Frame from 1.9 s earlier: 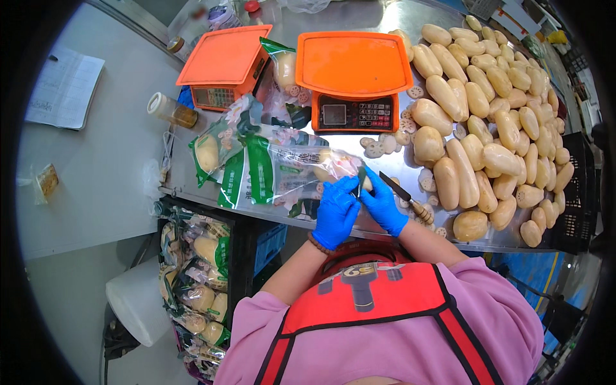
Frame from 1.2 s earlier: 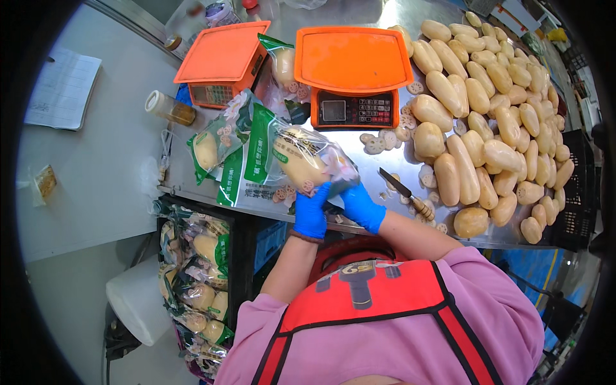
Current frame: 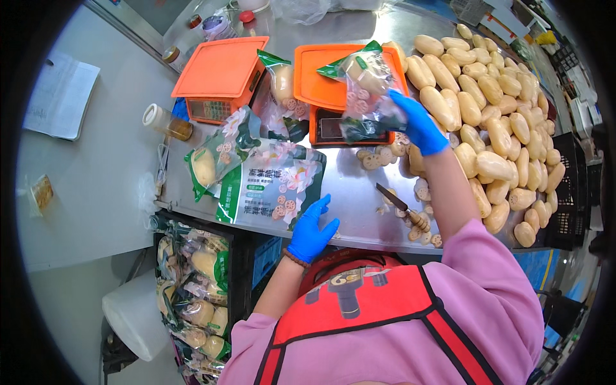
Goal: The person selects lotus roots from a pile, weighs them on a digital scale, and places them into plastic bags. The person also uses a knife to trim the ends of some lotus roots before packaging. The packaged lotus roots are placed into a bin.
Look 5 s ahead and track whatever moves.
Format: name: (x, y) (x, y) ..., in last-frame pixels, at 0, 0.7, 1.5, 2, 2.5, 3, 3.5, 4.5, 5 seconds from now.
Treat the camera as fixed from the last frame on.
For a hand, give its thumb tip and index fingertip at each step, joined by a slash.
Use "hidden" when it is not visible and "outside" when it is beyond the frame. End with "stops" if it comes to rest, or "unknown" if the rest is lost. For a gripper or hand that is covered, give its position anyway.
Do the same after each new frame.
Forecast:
green printed lotus root bag: (366, 91) (389, 96) (390, 97) (408, 87) (433, 224) (364, 217) (320, 204) (263, 169) (263, 169)
green printed lotus root bag: (283, 91) (283, 91) (280, 86) (259, 73) (346, 76) (360, 84) (360, 84) (364, 87) (347, 202)
left hand: (337, 223)/(328, 198) (300, 167)/(288, 149) (287, 101)/(277, 103) (249, 91)/(252, 85) (338, 78)/(330, 76) (288, 101)/(286, 95) (315, 206)/(303, 169) (225, 180)/(203, 172) (310, 186)/(340, 184)
right hand: (395, 98)/(385, 98) (430, 175)/(421, 173) (398, 133)/(388, 131) (430, 114)/(425, 105) (442, 243)/(436, 210) (379, 233)/(365, 221) (317, 194)/(307, 188) (365, 127)/(362, 126) (348, 254)/(355, 250)

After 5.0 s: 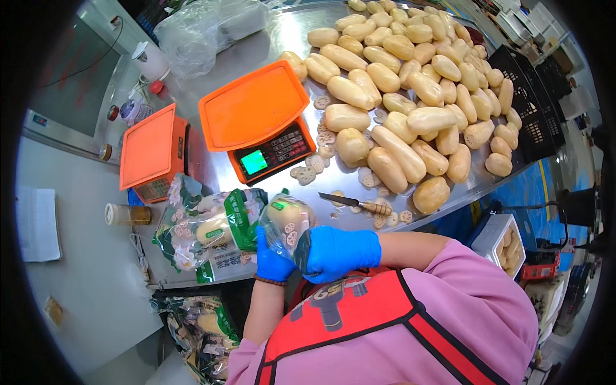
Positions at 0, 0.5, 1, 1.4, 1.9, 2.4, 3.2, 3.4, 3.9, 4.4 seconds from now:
green printed lotus root bag: (287, 227) (296, 217) (296, 226) (288, 232) (283, 233) (284, 233) (288, 228) stops
long peeled lotus root: (431, 119) (431, 119) (431, 119) (431, 119) (431, 119) (426, 116) (443, 83) stops
plump peeled lotus root: hidden hidden hidden hidden (420, 118) (420, 118) (420, 118) (420, 116) (438, 100) (417, 119)
left hand: (257, 225)/(283, 211) (279, 224)/(281, 223) (273, 230)/(277, 226) (261, 231)/(269, 228) (257, 231)/(265, 226) (259, 230)/(266, 225) (259, 227)/(268, 224) (259, 225)/(268, 222) stops
right hand: (308, 273)/(314, 266) (388, 166)/(388, 161) (345, 105)/(356, 83) (405, 96)/(409, 71) (477, 100)/(489, 97) (431, 130)/(433, 97) (426, 137)/(422, 116) (427, 125)/(419, 108) (464, 104)/(449, 99) (450, 123)/(426, 120)

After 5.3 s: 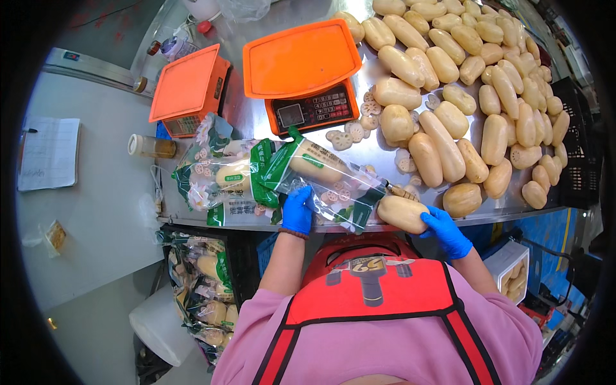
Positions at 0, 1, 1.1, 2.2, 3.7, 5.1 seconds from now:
green printed lotus root bag: (325, 175) (312, 180) (313, 180) (315, 178) (310, 179) (196, 331)
plump peeled lotus root: (404, 214) (311, 195) (313, 195) (311, 195) (305, 191) (194, 325)
left hand: (307, 189)/(308, 188) (334, 219)/(339, 220) (334, 220)/(339, 220) (300, 164)/(294, 142) (335, 213)/(337, 221) (191, 349)/(194, 341)
right hand: (422, 214)/(415, 211) (329, 213)/(323, 187) (329, 215)/(323, 190) (325, 211)/(322, 197) (333, 207)/(329, 200) (198, 322)/(179, 305)

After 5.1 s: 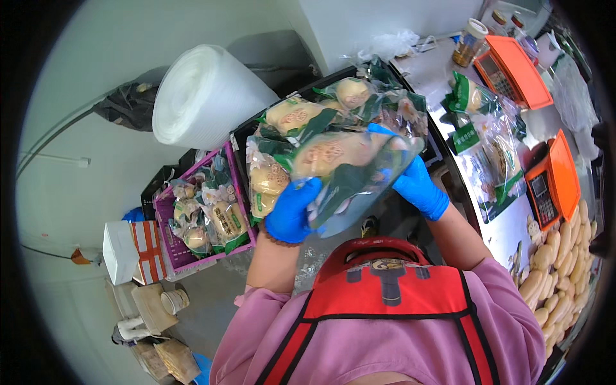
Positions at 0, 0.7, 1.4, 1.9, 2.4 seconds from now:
green printed lotus root bag: (499, 152) (499, 152) (499, 152) (502, 151) (458, 165)
green printed lotus root bag: (342, 168) (322, 93) (342, 114) (349, 107) (327, 172)
plump peeled lotus root: (332, 157) (309, 83) hidden hidden hidden
left hand: (312, 175)/(329, 175) (308, 112)/(313, 117) (367, 133)/(356, 104) (367, 143)/(357, 114) (419, 204)/(395, 152)
right hand: (378, 172)/(377, 128) (388, 177)/(387, 157) (451, 179)/(452, 168) (489, 147)/(504, 131) (489, 167)/(481, 162)

